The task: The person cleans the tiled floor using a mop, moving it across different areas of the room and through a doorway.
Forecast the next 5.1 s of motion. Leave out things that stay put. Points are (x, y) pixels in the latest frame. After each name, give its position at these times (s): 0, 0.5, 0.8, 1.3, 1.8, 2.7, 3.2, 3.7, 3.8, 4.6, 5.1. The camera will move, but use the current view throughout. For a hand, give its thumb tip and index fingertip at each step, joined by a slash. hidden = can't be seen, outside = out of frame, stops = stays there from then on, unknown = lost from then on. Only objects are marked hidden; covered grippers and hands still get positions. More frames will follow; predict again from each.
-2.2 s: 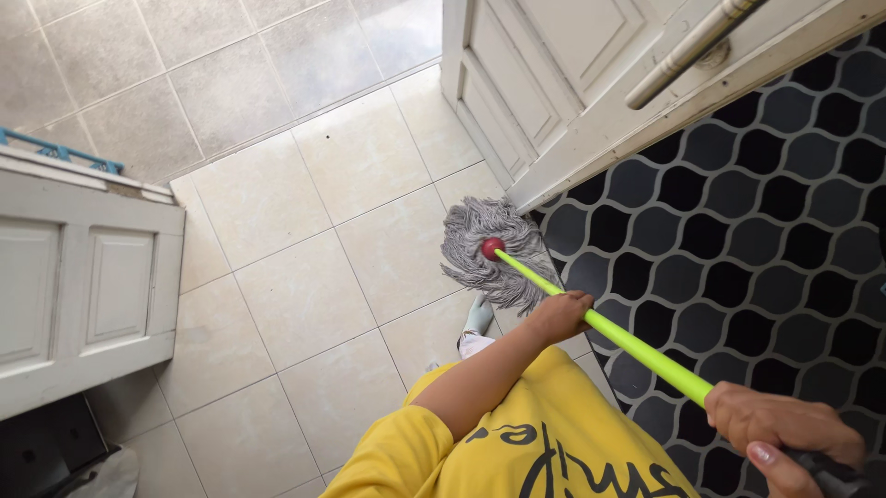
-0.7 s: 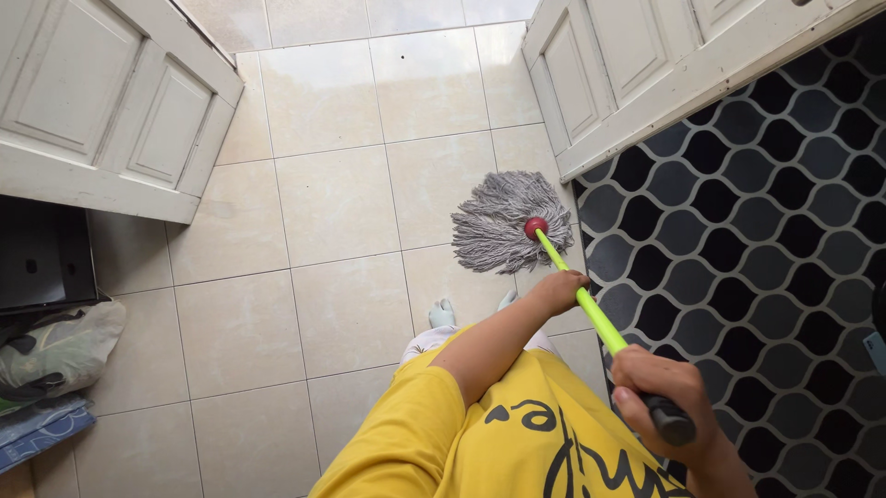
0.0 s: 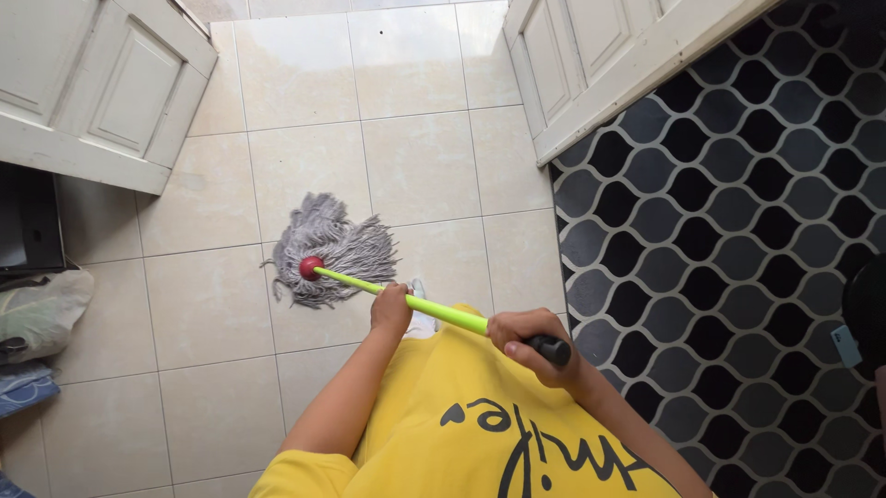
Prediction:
string mop with lime green handle: (312, 268) (505, 232) (577, 215) (593, 326) (487, 311) (382, 360) (332, 364) (139, 375) (103, 388) (305, 376) (165, 393)
left hand: (414, 291)/(409, 296) (568, 285)/(560, 288) (610, 292)/(604, 292) (634, 403)/(631, 397) (555, 350)/(551, 348) (498, 366)/(498, 363) (471, 378)/(469, 378) (301, 330)/(303, 332) (272, 331)/(273, 334) (454, 358)/(450, 354) (335, 326)/(336, 327)
right hand: (515, 352)/(529, 355) (695, 408)/(694, 424) (731, 417)/(721, 435) outside outside outside outside (297, 481)/(313, 470) (260, 467)/(280, 461) (546, 461)/(570, 467) (327, 444)/(354, 438)

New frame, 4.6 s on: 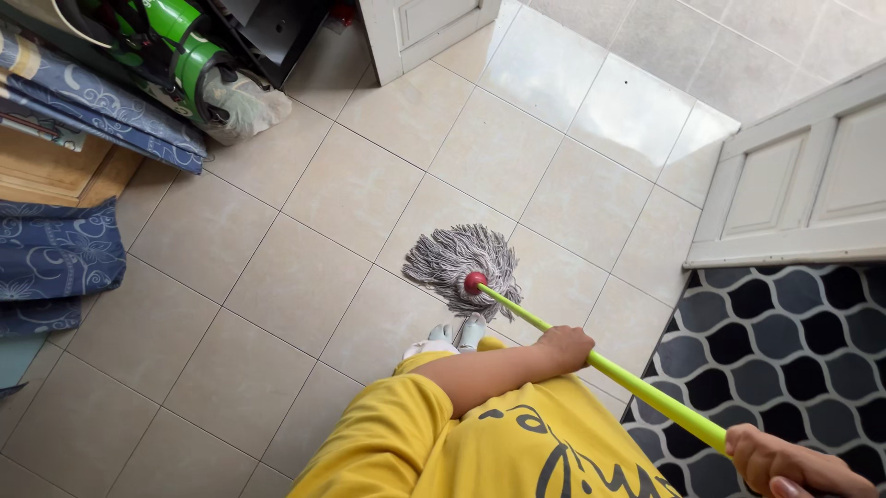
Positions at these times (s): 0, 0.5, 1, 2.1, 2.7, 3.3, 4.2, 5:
string mop with lime green handle: (476, 284) (387, 218) (228, 153) (369, 151) (224, 81) (347, 206) (269, 228) (37, 134)
left hand: (584, 358)/(578, 353) (499, 266)/(495, 267) (359, 187)/(359, 186) (461, 237)/(459, 232) (345, 164)/(348, 167) (464, 291)/(463, 291) (395, 298)/(393, 300) (182, 206)/(179, 189)
right hand: (766, 467)/(777, 488) (620, 323)/(626, 336) (382, 174)/(398, 186) (417, 230)/(423, 249) (321, 161)/(332, 171) (474, 358)/(474, 367) (384, 390)/(398, 403) (113, 208)/(113, 212)

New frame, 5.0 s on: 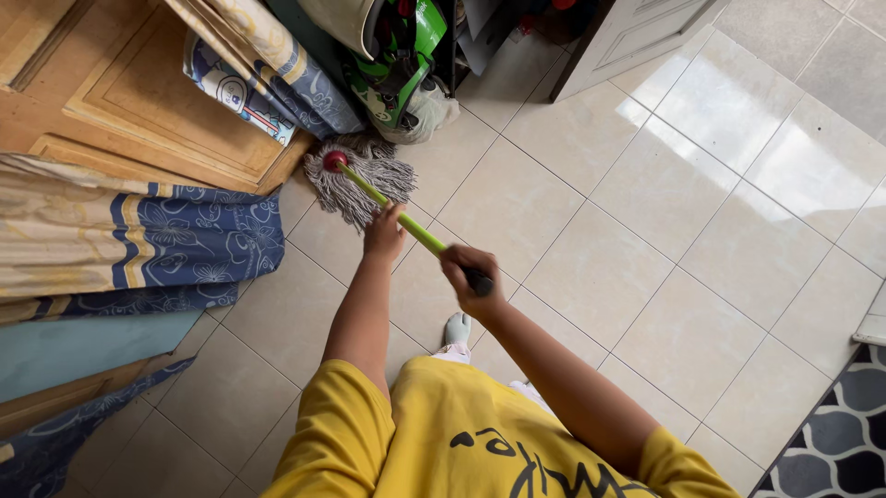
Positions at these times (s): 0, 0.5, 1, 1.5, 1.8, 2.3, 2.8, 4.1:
string mop with lime green handle: (336, 162) (487, 255) (540, 285) (375, 230) (376, 260) (559, 415) (453, 364) (555, 480)
left hand: (406, 229)/(405, 212) (570, 342)/(573, 337) (581, 394)/(577, 382) (426, 290)/(422, 284) (437, 309)/(438, 310) (606, 495)/(601, 487) (514, 421)/(508, 417) outside
right hand: (452, 266)/(449, 268) (714, 464)/(694, 447) outside (490, 386)/(494, 388) (513, 419)/(506, 411) outside outside outside

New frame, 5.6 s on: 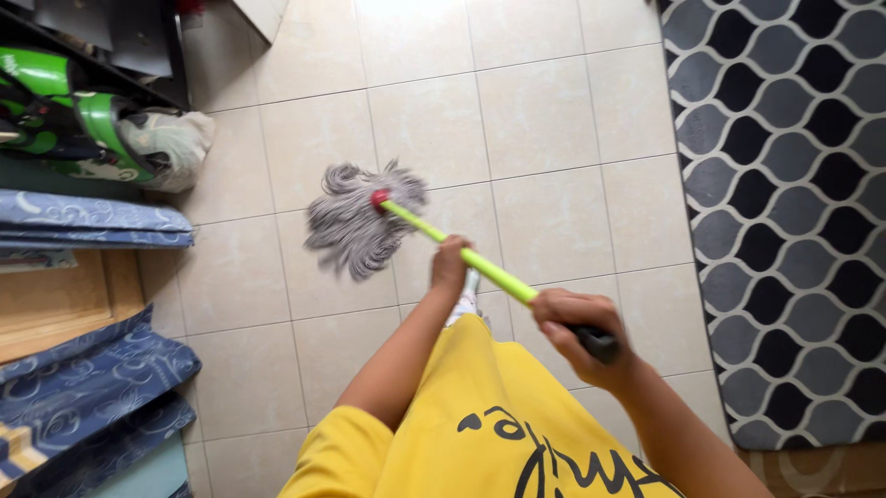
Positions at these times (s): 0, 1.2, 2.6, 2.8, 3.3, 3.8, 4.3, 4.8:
string mop with lime green handle: (381, 201) (339, 169) (775, 158) (767, 167) (614, 182) (629, 224) (789, 250) (654, 278)
left hand: (469, 251)/(468, 249) (422, 226)/(417, 231) (776, 274)/(780, 273) (772, 284)/(773, 281) (631, 257)/(627, 257) (677, 298)/(674, 296) (802, 345)/(781, 339) (695, 364)/(691, 357)
right hand: (550, 326)/(547, 328) (504, 263)/(519, 267) outside outside outside outside outside outside

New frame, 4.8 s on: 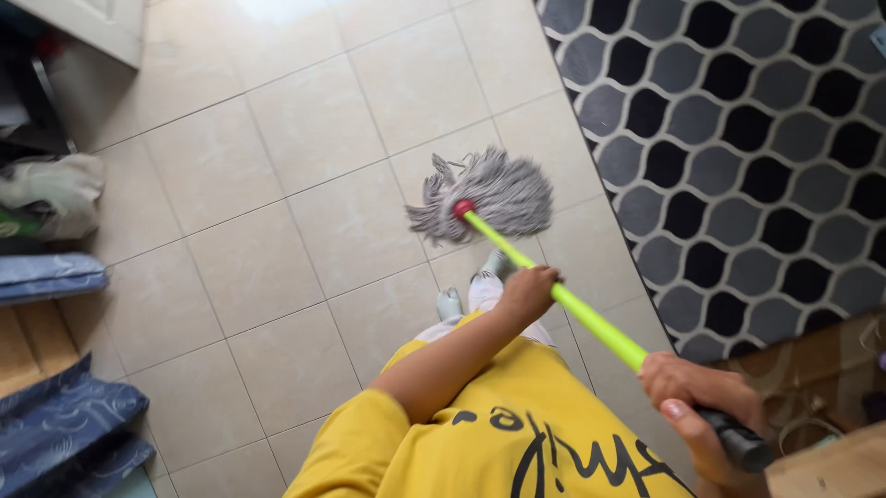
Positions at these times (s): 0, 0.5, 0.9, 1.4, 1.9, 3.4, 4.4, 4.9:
string mop with lime green handle: (464, 210) (351, 320) (467, 279) (639, 234) (698, 352) (516, 369) (328, 402) (256, 431)
left hand: (559, 288)/(557, 283) (453, 312)/(449, 317) (563, 312)/(559, 313) (681, 325)/(676, 324) (731, 453)/(726, 445) (599, 363)/(600, 360) (436, 364)/(436, 359) (379, 368)/(398, 366)
right hand: (674, 407)/(681, 415) (540, 390)/(554, 392) (736, 429)/(735, 446) outside outside outside outside (454, 487)/(449, 483)

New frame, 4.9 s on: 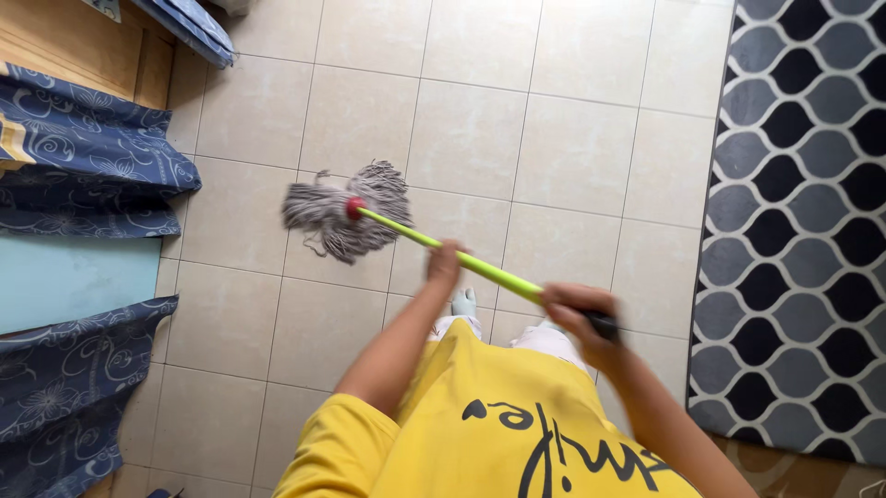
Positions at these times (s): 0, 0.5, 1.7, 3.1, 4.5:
string mop with lime green handle: (356, 209) (543, 247) (415, 225) (102, 157) (206, 266)
left hand: (457, 242)/(469, 253) (629, 320)/(622, 314) (515, 257)/(515, 261) (236, 185)/(237, 184) (352, 291)/(352, 291)
right hand: (559, 312)/(552, 310) (763, 413)/(745, 422) (642, 318)/(627, 312) (175, 184)/(181, 186) (278, 409)/(297, 403)

